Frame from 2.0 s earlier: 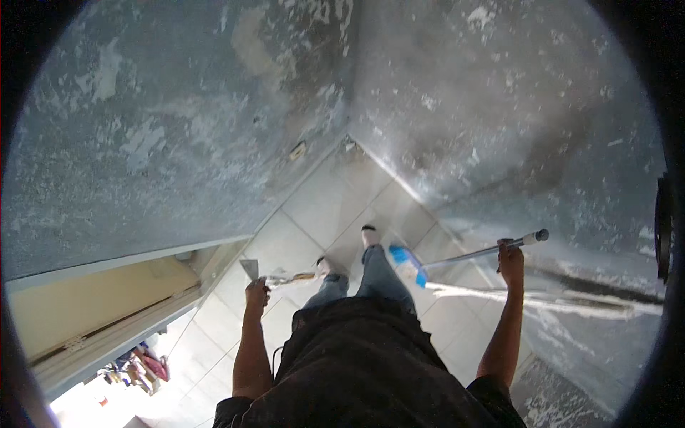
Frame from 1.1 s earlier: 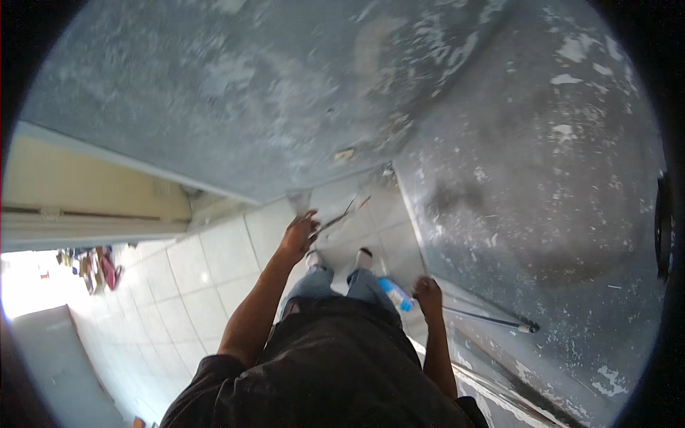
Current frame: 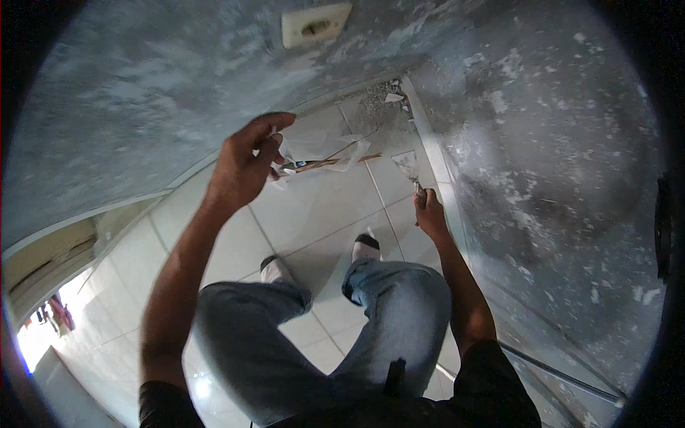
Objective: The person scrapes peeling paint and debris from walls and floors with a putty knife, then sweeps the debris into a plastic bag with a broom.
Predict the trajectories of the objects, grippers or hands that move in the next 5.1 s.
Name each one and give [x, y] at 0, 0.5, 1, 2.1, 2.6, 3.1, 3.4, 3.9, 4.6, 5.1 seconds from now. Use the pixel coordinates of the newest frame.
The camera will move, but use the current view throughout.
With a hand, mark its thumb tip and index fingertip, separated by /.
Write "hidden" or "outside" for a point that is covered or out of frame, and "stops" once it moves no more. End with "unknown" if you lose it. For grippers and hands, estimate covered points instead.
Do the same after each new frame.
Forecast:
metal putty knife: [411, 172] [400, 130] [399, 99] [351, 140] [400, 137] [382, 113] [384, 106] [392, 98] [346, 128] [413, 138]
clear plastic bag with scraps: [318, 156] [299, 164] [299, 160] [304, 165] [296, 163] [297, 154] [298, 155] [301, 161] [288, 168] [303, 161]
left hand: [276, 139]/[291, 120] [244, 151]/[242, 145] [239, 138]/[240, 144] [262, 123]/[286, 123] [251, 153]/[257, 134] [237, 146]/[248, 138] [235, 137]/[248, 133] [262, 143]/[269, 131] [252, 136]/[268, 130] [243, 135]/[258, 132]
right hand: [413, 195]/[422, 192] [405, 143]/[410, 143] [400, 112]/[407, 99] [376, 156]/[379, 140] [410, 162]/[415, 158] [389, 126]/[392, 127] [389, 115]/[393, 115] [404, 120]/[407, 114] [375, 154]/[378, 139] [420, 153]/[424, 151]

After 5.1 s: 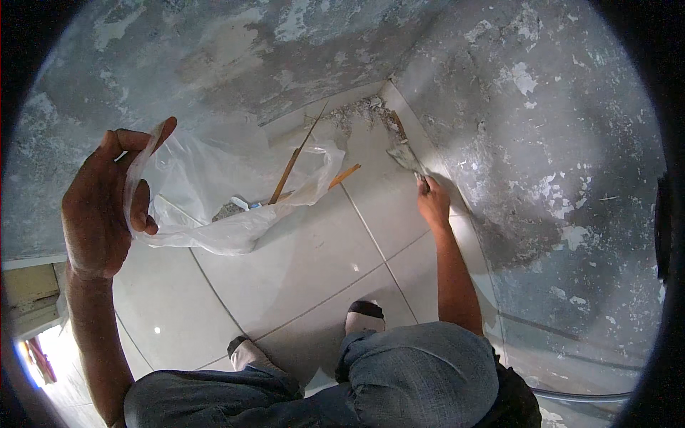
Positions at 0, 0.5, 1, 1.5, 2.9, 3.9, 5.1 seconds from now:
metal putty knife: [410, 164] [384, 125] [387, 110] [367, 109] [358, 127] [319, 116] [389, 115]
clear plastic bag with scraps: [236, 193] [241, 184] [238, 187] [214, 205] [238, 191] [197, 208] [238, 190]
left hand: [121, 146]/[154, 143] [115, 131]/[160, 145] [136, 134]/[167, 139] [137, 122]/[186, 139] [93, 125]/[151, 156] [105, 130]/[157, 140] [99, 129]/[156, 158]
right hand: [422, 182]/[425, 179] [388, 131]/[394, 132] [398, 127]/[399, 122] [391, 137]/[394, 116] [366, 141]/[368, 139] [370, 161]/[373, 133] [396, 124]/[397, 123]

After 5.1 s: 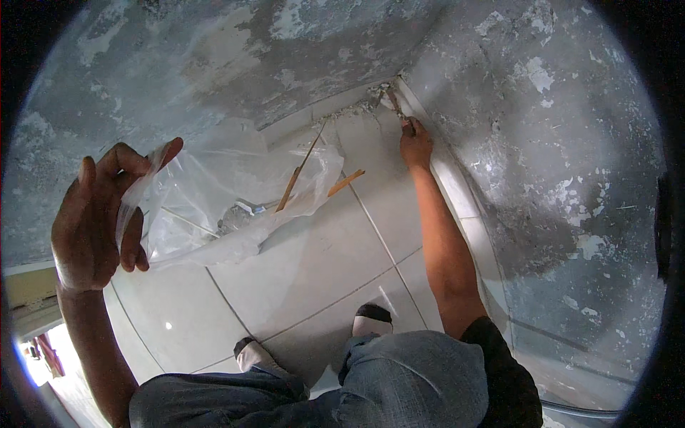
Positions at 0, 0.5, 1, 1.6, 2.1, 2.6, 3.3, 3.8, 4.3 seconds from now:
metal putty knife: [399, 112] [372, 96] [406, 156] [377, 121] [382, 101] [299, 134] [359, 127] [364, 114] [340, 102]
clear plastic bag with scraps: [230, 201] [210, 214] [198, 224] [222, 212] [214, 216] [192, 226] [202, 224] [202, 230] [192, 233]
left hand: [84, 150]/[147, 171] [114, 144]/[160, 157] [71, 174]/[125, 182] [72, 166]/[135, 185] [75, 163]/[135, 184] [103, 160]/[145, 164] [49, 204]/[105, 215] [52, 189]/[114, 205] [85, 178]/[140, 189]
right hand: [407, 122]/[408, 121] [403, 124]/[405, 107] [421, 174]/[425, 171] [385, 133]/[387, 131] [398, 123]/[400, 117] [371, 164]/[369, 138] [369, 140]/[374, 141] [377, 133]/[377, 130] [383, 143]/[385, 117]

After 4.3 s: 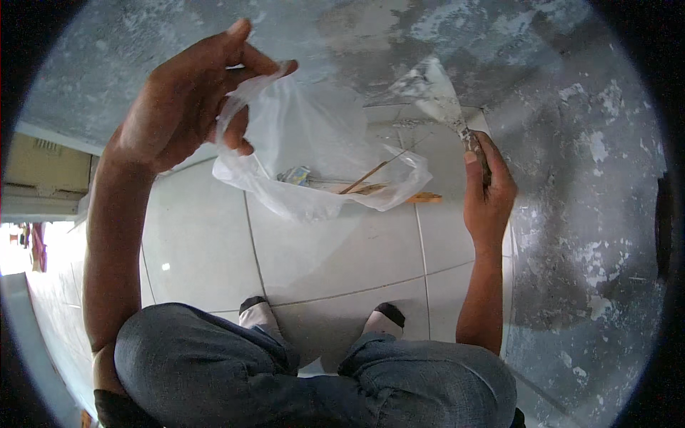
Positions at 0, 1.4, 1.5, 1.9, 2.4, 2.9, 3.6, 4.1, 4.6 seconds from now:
metal putty knife: [448, 109] [468, 138] [470, 137] [467, 138] [464, 134] [424, 141] [420, 132] [442, 132] [455, 140]
clear plastic bag with scraps: [312, 153] [324, 161] [320, 160] [312, 162] [317, 161] [302, 168] [302, 168] [302, 167] [292, 169]
left hand: [234, 47]/[269, 94] [192, 43]/[234, 97] [191, 44]/[229, 95] [179, 58]/[211, 101] [187, 49]/[222, 94] [150, 78]/[200, 106] [159, 73]/[196, 109] [154, 80]/[187, 111] [145, 88]/[184, 110]
right hand: [473, 155]/[479, 136] [471, 156]/[472, 155] [473, 156]/[475, 155] [473, 150]/[474, 149] [475, 142]/[478, 144] [447, 153]/[449, 148] [443, 131]/[445, 128] [453, 126]/[454, 127] [468, 136]/[468, 133]

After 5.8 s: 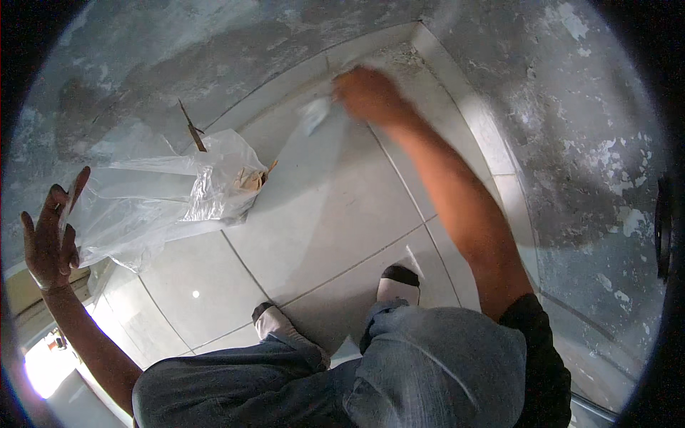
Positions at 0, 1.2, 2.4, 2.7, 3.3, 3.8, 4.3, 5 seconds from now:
metal putty knife: [320, 110] [354, 138] [385, 61] [350, 72] [398, 53] [363, 69] [359, 82] [360, 68]
clear plastic bag with scraps: [171, 196] [170, 200] [177, 188] [181, 184] [180, 192] [178, 181] stops
left hand: [28, 213]/[65, 195] [49, 216]/[68, 196] [55, 210]/[75, 190] [53, 191]/[84, 178] [68, 215]/[77, 193] [50, 195]/[83, 185] [64, 205]/[81, 183] [50, 187]/[82, 181]
right hand: [344, 97]/[344, 94] [381, 112]/[380, 108] [399, 49]/[406, 45] [382, 49]/[388, 46] [416, 49]/[425, 49] [378, 83]/[389, 85] [371, 91]/[382, 96] [378, 82]/[389, 86]

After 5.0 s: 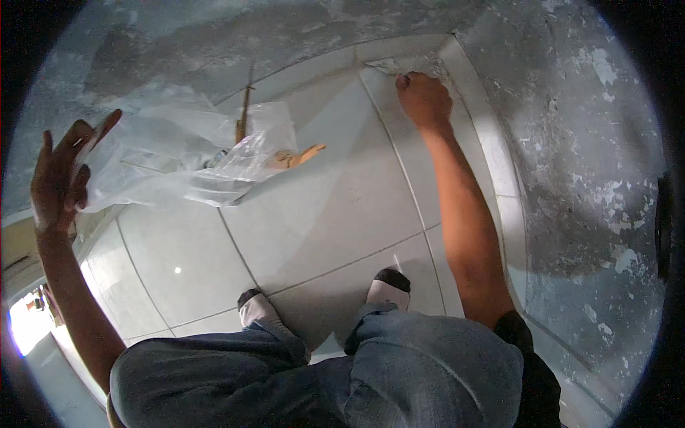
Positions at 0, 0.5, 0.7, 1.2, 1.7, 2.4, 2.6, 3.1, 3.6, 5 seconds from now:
metal putty knife: [387, 68] [376, 75] [381, 80] [380, 82] [382, 90] [416, 89] [443, 138] [442, 78] [437, 67] [245, 93]
clear plastic bag with scraps: [187, 152] [188, 150] [185, 152] [192, 146] [190, 154] [194, 145] [187, 160] [190, 153] [193, 150] [168, 169]
left hand: [51, 134]/[85, 133] [53, 130]/[90, 132] [57, 130]/[92, 132] [58, 126]/[93, 126] [59, 124]/[94, 122] [86, 151]/[84, 119] [77, 166]/[75, 135] [83, 159]/[78, 132] [73, 141]/[91, 123] unknown
right hand: [403, 85]/[412, 91] [390, 88]/[400, 93] [394, 89]/[405, 93] [391, 91]/[402, 95] [398, 103]/[409, 107] [432, 109]/[440, 113] [459, 154]/[466, 154] [450, 94]/[455, 95] [446, 83]/[449, 83] [315, 115]/[308, 83]

